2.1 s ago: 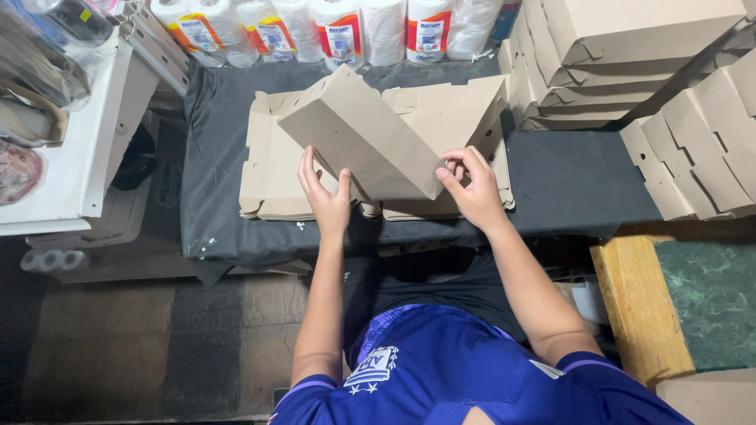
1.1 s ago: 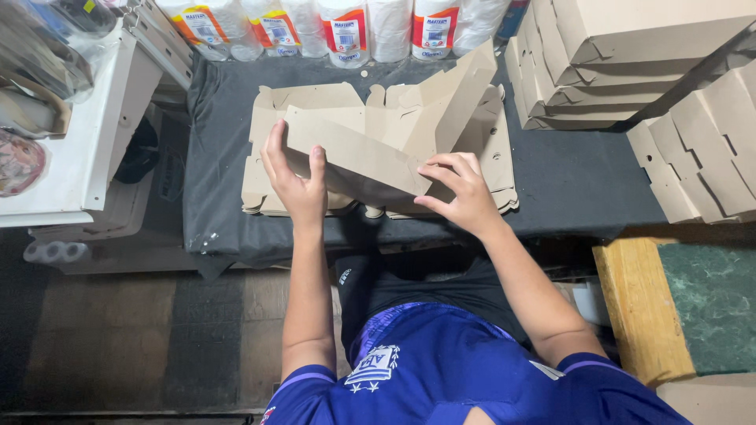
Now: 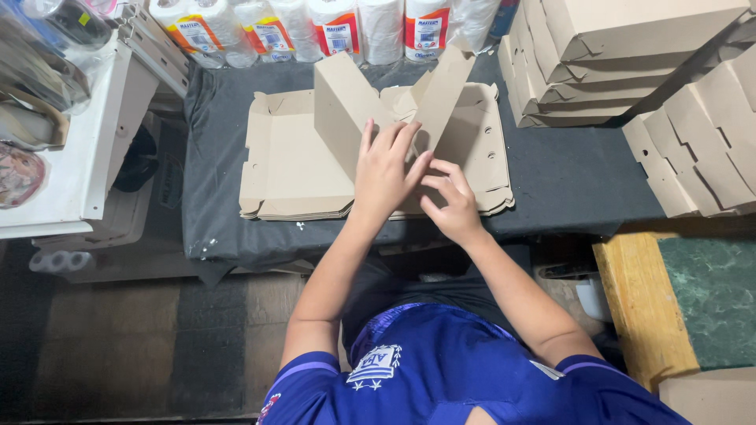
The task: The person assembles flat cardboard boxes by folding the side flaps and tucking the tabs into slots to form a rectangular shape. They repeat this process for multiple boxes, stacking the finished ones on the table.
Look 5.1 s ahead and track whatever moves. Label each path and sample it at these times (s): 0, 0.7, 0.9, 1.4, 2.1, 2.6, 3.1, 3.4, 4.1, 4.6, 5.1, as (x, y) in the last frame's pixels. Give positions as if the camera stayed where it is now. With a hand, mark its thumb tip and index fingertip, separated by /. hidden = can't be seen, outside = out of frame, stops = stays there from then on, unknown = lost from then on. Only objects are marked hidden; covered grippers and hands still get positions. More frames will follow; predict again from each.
brown cardboard pizza box: (396, 122) (406, 112) (423, 127) (434, 148) (445, 149) (444, 144) (420, 144) (420, 155) (424, 163) (426, 162) (426, 170)
left hand: (432, 154)/(420, 123) (417, 167)/(414, 119) (402, 181)/(402, 126) (403, 191)/(394, 137) (427, 177)/(414, 122) (426, 171)/(405, 115) (373, 140)/(332, 100) (355, 140)/(330, 123) (372, 150)/(351, 142) (473, 219)/(454, 160) (435, 211)/(453, 161)
right hand: (419, 191)/(420, 179) (458, 160)/(465, 150) (497, 137)/(508, 127) (526, 132)/(521, 122) (533, 149)/(525, 145) (550, 137)/(535, 119) (536, 140)/(533, 127) (531, 144)/(516, 132) (507, 149)/(514, 135) (491, 150)/(506, 140) (508, 139)/(504, 127)

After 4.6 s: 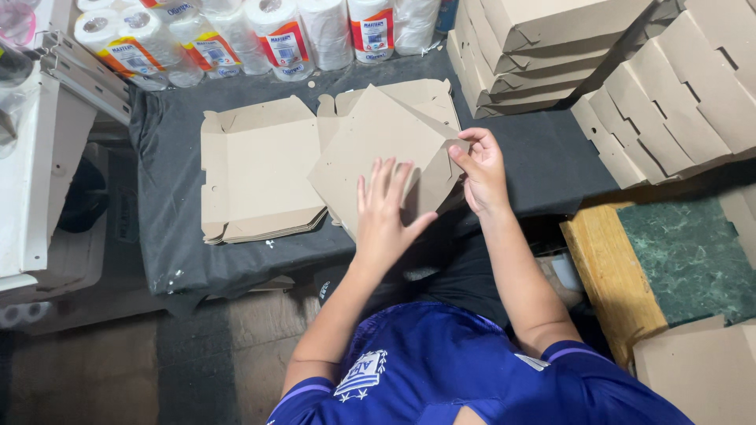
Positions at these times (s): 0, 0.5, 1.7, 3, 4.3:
left hand: (436, 217)/(410, 161) (400, 212)/(410, 162) (402, 196)/(414, 163) (393, 182)/(414, 147) (396, 183)/(400, 132)
right hand: (446, 147)/(459, 134) (461, 134)/(456, 122) (447, 146)/(458, 128) (439, 154)/(450, 113) (455, 153)/(459, 112)

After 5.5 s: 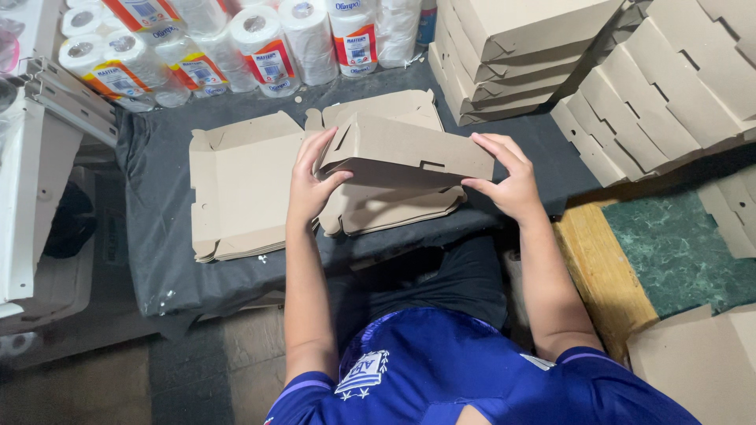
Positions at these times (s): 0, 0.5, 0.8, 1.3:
brown cardboard pizza box: (404, 156) (442, 124) (491, 37) (542, 1)
left hand: (358, 173)/(336, 128) (364, 153)/(327, 96) (436, 144)/(389, 86) (475, 169)/(468, 125)
right hand: (461, 180)/(474, 135) (495, 194)/(519, 174) (511, 116)/(517, 117) (508, 27)/(497, 24)

